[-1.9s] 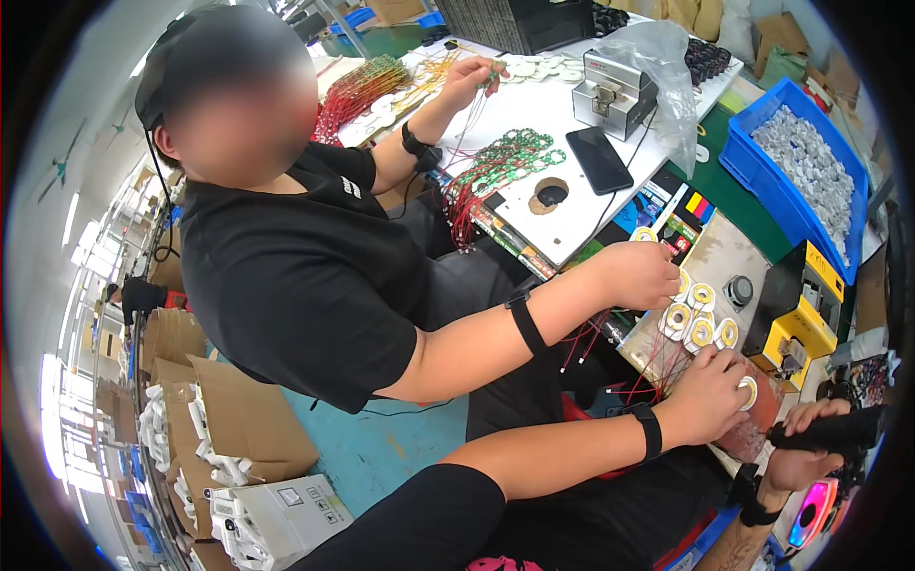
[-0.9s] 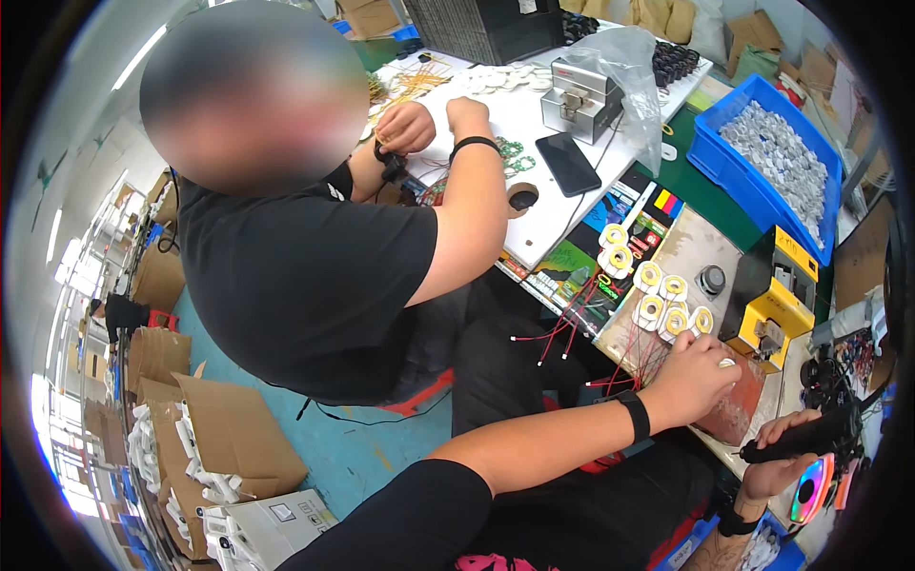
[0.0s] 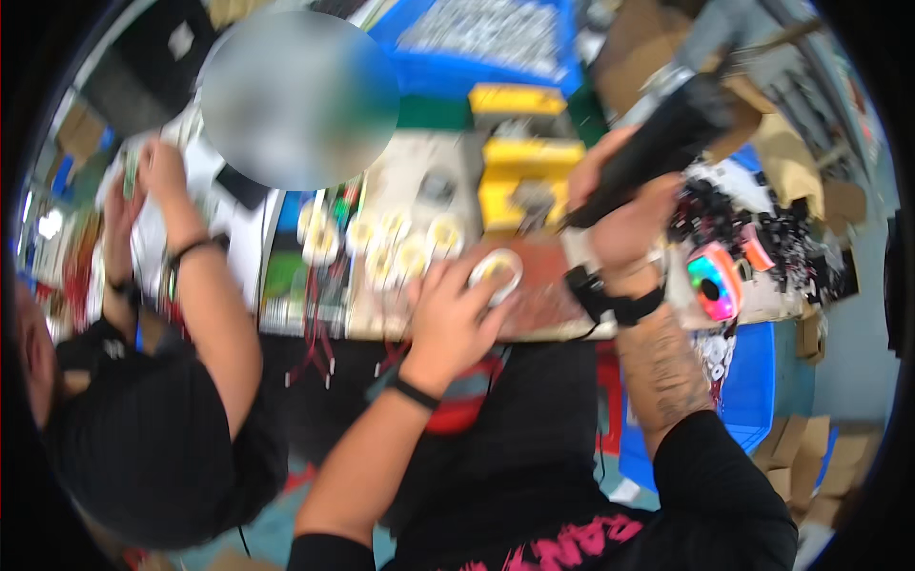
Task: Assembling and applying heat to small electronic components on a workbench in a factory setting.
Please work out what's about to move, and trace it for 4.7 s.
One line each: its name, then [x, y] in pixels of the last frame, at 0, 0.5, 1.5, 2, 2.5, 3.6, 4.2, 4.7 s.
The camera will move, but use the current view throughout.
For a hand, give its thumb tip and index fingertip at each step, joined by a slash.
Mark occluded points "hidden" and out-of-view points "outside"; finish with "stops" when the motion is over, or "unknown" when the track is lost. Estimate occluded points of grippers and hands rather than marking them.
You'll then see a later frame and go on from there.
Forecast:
black electric screwdriver: [652, 150] [620, 154] [610, 198] [602, 199] [600, 199] [557, 196] [690, 246] [624, 141]
white and yellow wired LED module: [497, 273] [519, 275] [516, 281] [513, 280] [511, 282] [505, 290] [489, 261] [405, 235]
left hand: [506, 301]/[508, 278] [521, 306]/[526, 278] [523, 304]/[513, 259] [527, 305]/[509, 261] [522, 306]/[507, 261] [524, 304]/[502, 266] [505, 284]/[477, 243] [420, 253]/[393, 234]
right hand: [674, 170]/[598, 150] [644, 172]/[580, 148] [675, 241]/[548, 189] [673, 228]/[551, 192] [670, 229]/[548, 194] [589, 255]/[503, 217] [773, 300]/[666, 226] [660, 172]/[575, 142]

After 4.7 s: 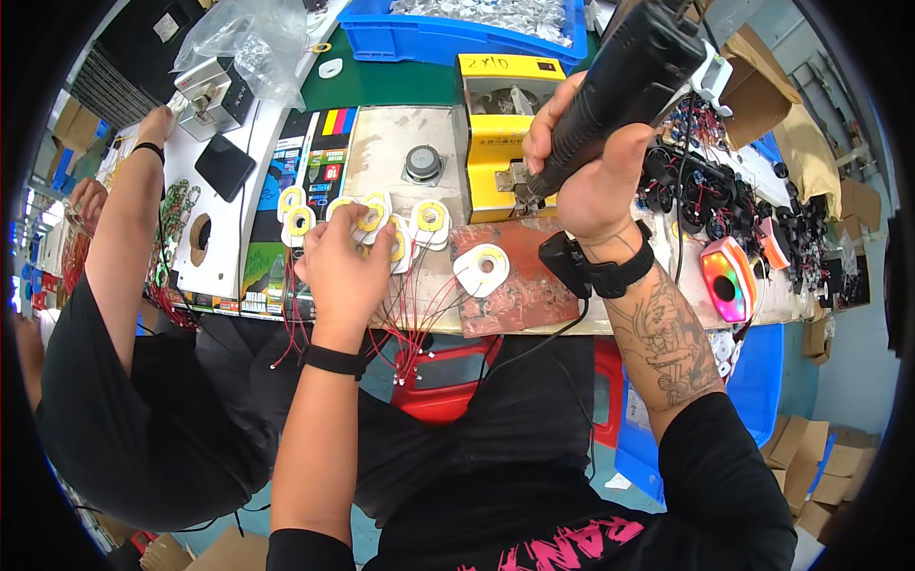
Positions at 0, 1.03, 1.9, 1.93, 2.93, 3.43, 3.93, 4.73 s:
black electric screwdriver: [615, 100] [596, 159] [621, 106] [614, 107] [566, 182] [568, 189] [601, 189] [560, 176]
right hand: [662, 139]/[554, 103] [662, 201]/[537, 159] [679, 154]/[571, 106] [672, 151]/[567, 107] [628, 256]/[499, 191] [636, 249]/[509, 191] [727, 264]/[538, 184] [625, 246]/[501, 187]

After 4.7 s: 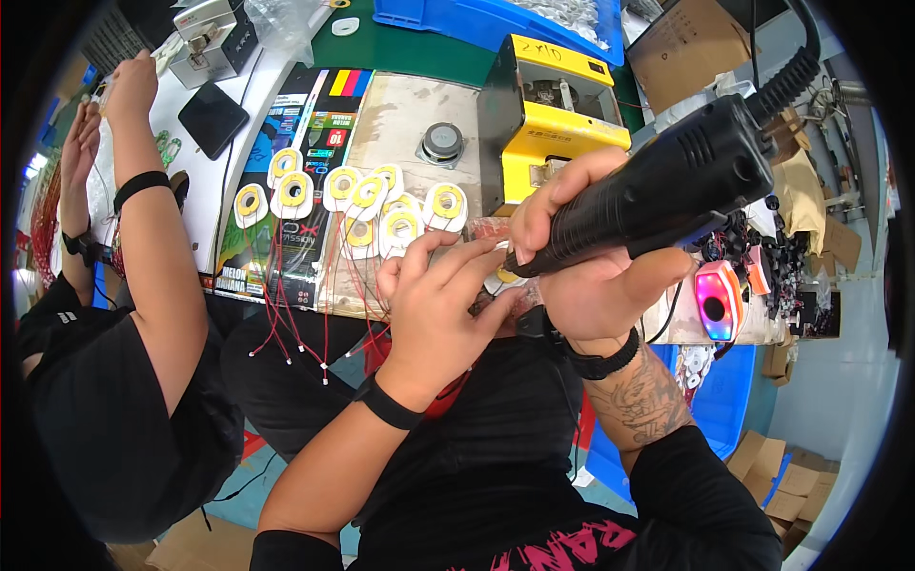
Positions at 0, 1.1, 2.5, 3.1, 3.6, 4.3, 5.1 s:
black electric screwdriver: [646, 193] [756, 205] [660, 183] [629, 176] [674, 143] [630, 195] [740, 266]
white and yellow wired LED module: [506, 271] [422, 216] [415, 174] stops
white and yellow wired LED module: hidden [505, 268] [509, 265] [509, 264] [512, 262] [504, 271] [444, 199]
left hand: [508, 297]/[498, 257] [449, 223]/[424, 200] [507, 294]/[509, 273] [511, 291]/[507, 275] [507, 294]/[513, 270] [509, 296]/[494, 246] [459, 225]/[438, 201]
right hand: [715, 282]/[560, 185] [801, 276]/[702, 167] [713, 245]/[590, 174] [680, 230]/[568, 171] [713, 174]/[618, 123] [682, 277]/[550, 192] [789, 334]/[696, 228]

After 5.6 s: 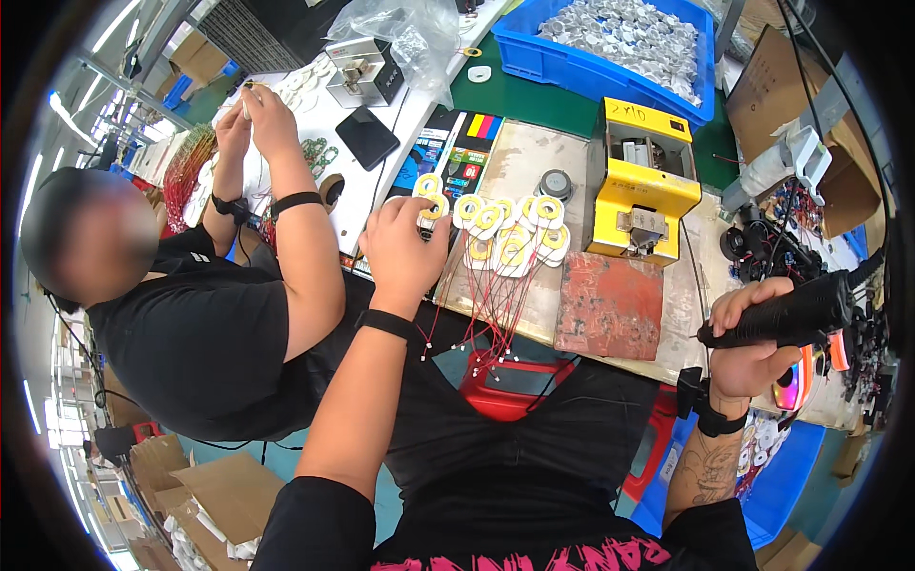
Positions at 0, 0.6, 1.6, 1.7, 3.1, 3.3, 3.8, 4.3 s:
black electric screwdriver: [782, 315] [749, 174] [721, 226] [720, 224] [720, 190] [726, 215] [696, 238] [690, 235]
white and yellow wired LED module: [430, 208] [427, 214] [596, 294] stops
left hand: [444, 224]/[431, 209] [436, 231]/[424, 218] [592, 319]/[592, 304] [593, 319]/[593, 304] [602, 321]/[595, 303] [600, 317]/[595, 299] [601, 320]/[603, 279] [599, 320]/[598, 278]
right hand: [802, 362]/[757, 294] [770, 213]/[704, 163] [747, 295]/[667, 207] [745, 294]/[666, 209] [744, 223]/[683, 180] [767, 259]/[687, 201] [736, 290]/[652, 230] [730, 290]/[648, 227]

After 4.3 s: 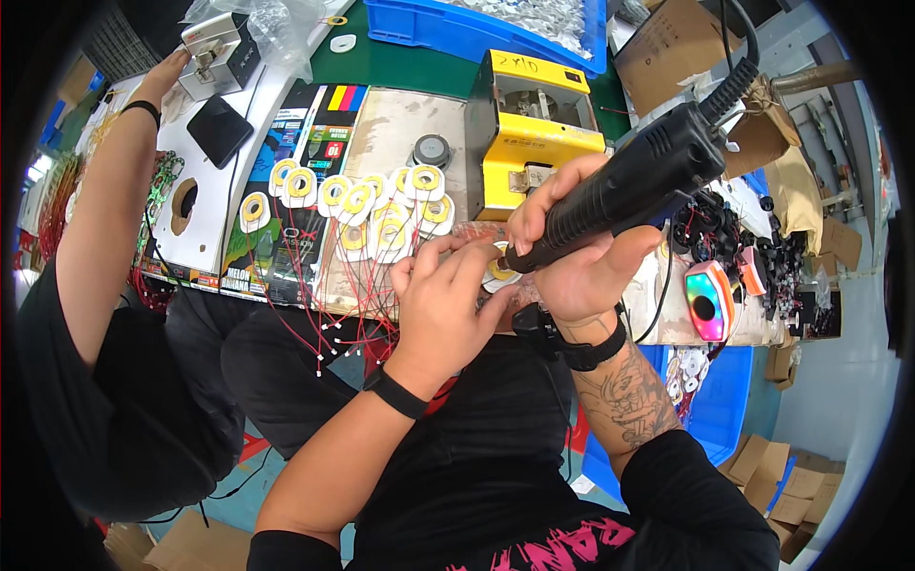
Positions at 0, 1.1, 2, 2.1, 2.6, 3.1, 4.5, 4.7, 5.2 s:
black electric screwdriver: [618, 190] [571, 201] [645, 153] [653, 170] [637, 191] [673, 213] [688, 206] [705, 221] [677, 221]
white and yellow wired LED module: [500, 267] [499, 271] [388, 188] stops
left hand: [504, 293]/[497, 249] [508, 289]/[486, 247] [503, 287]/[500, 267] [502, 290]/[500, 272] [505, 290]/[502, 268] [512, 289]/[511, 281] [516, 289]/[513, 274] [508, 293]/[508, 284] [513, 291]/[509, 275]
right hand: [680, 248]/[557, 186] [618, 274]/[523, 198] [687, 195]/[593, 142] [697, 214]/[595, 156] [691, 236]/[578, 183] [743, 291]/[602, 201] [778, 287]/[631, 189] [794, 308]/[646, 202] [740, 304]/[607, 201]

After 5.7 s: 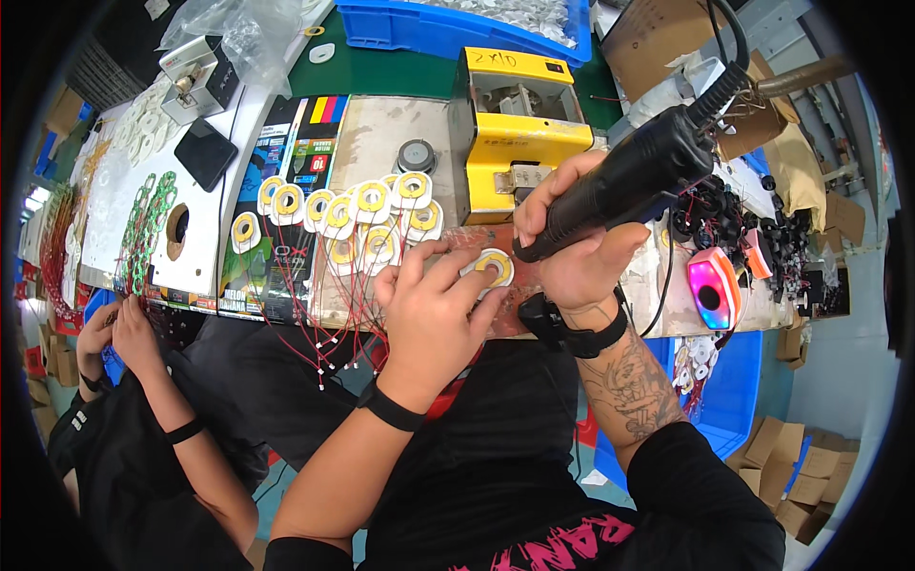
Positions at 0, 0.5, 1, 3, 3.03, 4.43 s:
black electric screwdriver: [618, 184] [613, 186] [624, 187] [665, 214] [654, 204] [684, 238]
left hand: [493, 294]/[488, 276] [494, 295]/[489, 277] [496, 295]/[492, 274] [504, 294]/[497, 277] [503, 292]/[496, 274] [511, 301]/[507, 287]
right hand: [660, 244]/[559, 181] [662, 244]/[560, 185] [686, 249]/[570, 182] [713, 295]/[597, 194] [700, 279]/[593, 187] [765, 340]/[613, 219]

